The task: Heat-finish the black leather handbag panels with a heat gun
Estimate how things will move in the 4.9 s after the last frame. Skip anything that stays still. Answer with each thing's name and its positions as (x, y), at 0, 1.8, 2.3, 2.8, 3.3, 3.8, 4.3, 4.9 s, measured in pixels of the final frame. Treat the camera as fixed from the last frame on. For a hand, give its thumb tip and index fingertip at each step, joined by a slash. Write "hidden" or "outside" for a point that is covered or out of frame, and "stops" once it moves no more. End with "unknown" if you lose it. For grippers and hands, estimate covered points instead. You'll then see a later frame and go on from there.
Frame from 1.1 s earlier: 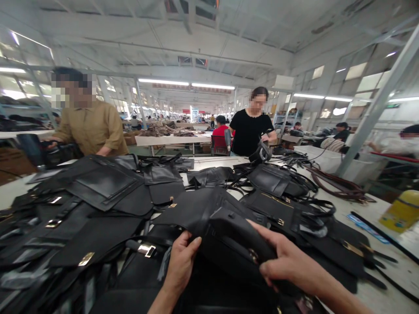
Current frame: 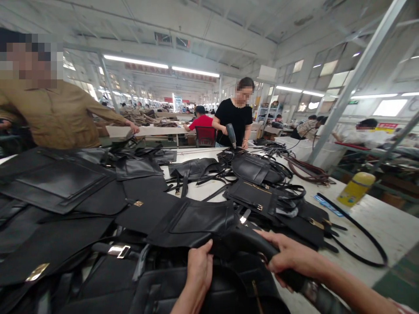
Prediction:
black heat gun with ribbed hose: (257, 247) (239, 224) (210, 201) (197, 197) (192, 210) (205, 200) (205, 196) (202, 214)
black leather handbag panel: (190, 222) hidden (189, 230) (183, 232) (183, 235) (186, 235) (192, 234) (194, 230)
right hand: (273, 270)/(248, 230) (245, 243)/(234, 208) (210, 208)/(204, 191) (195, 206)/(194, 187) (191, 217)/(189, 196) (202, 208)/(202, 190) (202, 204)/(201, 186) (203, 231)/(197, 205)

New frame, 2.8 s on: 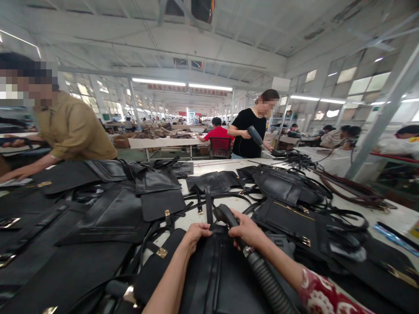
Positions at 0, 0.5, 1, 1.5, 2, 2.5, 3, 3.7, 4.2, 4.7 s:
black heat gun with ribbed hose: (232, 223) (228, 242) (244, 229) (244, 225) (243, 252) (324, 274) (292, 242) (287, 221) (314, 215) (361, 266)
black leather handbag panel: (216, 272) (217, 277) (221, 278) (228, 279) (230, 273) (242, 277) (246, 267) (244, 272) (209, 219) (236, 248)
left hand: (215, 236)/(216, 230) (211, 238)/(214, 231) (213, 236)/(215, 228) (217, 233)/(217, 231) (221, 226)/(221, 233) (224, 232)/(221, 233) (226, 238)/(225, 237) (222, 244)/(222, 241) (203, 190)/(200, 188) (239, 293)/(253, 284)
right hand: (232, 237)/(226, 209) (230, 255)/(222, 222) (243, 242)/(237, 213) (243, 237)/(236, 209) (250, 280)/(233, 236) (338, 302)/(309, 249) (294, 255)/(283, 225) (281, 220)/(278, 218) (315, 225)/(304, 203) (379, 298)/(352, 243)

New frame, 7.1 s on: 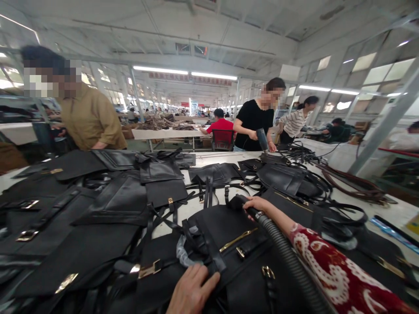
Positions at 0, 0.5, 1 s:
black heat gun with ribbed hose: (245, 205) (223, 233) (217, 230)
black leather handbag panel: (226, 240) (216, 257) (212, 260)
left hand: (209, 288)/(219, 274) (201, 291)/(210, 294) (200, 292)/(209, 295)
right hand: (240, 203)/(239, 204) (227, 245)/(214, 223) (217, 241)/(207, 230)

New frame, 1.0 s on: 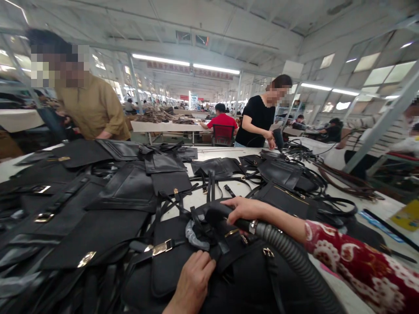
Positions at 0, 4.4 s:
black leather handbag panel: (219, 240) (217, 185)
left hand: (211, 265)/(217, 267) (200, 199)/(198, 198)

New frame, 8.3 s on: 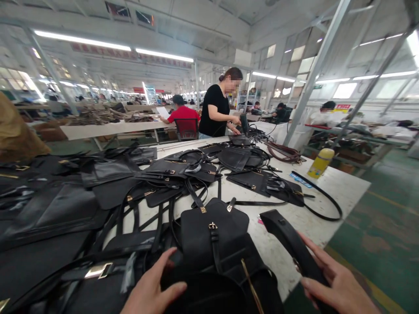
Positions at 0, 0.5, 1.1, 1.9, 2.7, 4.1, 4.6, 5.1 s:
black heat gun with ribbed hose: (291, 244) (314, 298) (305, 293) (256, 285) outside outside outside outside
black leather handbag panel: (206, 292) outside (210, 299) outside outside outside outside outside
left hand: (181, 284)/(177, 250) (150, 245)/(149, 246) (178, 263)/(173, 245) (161, 300)/(164, 271) outside outside outside outside
right hand: (301, 276)/(298, 234) outside/(310, 277) outside/(301, 271) outside/(251, 255) outside outside/(148, 292) outside outside

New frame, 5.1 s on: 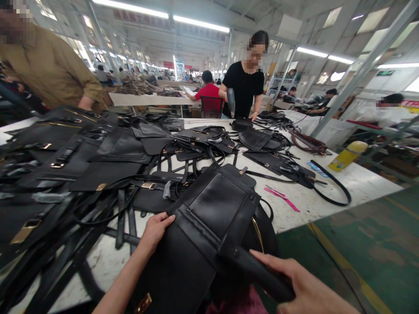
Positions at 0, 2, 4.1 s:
black heat gun with ribbed hose: (259, 273) (289, 242) (246, 190)
black leather handbag panel: (206, 218) (219, 207) (217, 212)
left hand: (177, 217)/(173, 223) (214, 243)/(223, 237) (185, 241)/(196, 235)
right hand: (278, 307)/(246, 250) (301, 285)/(291, 235) (250, 205)/(242, 183)

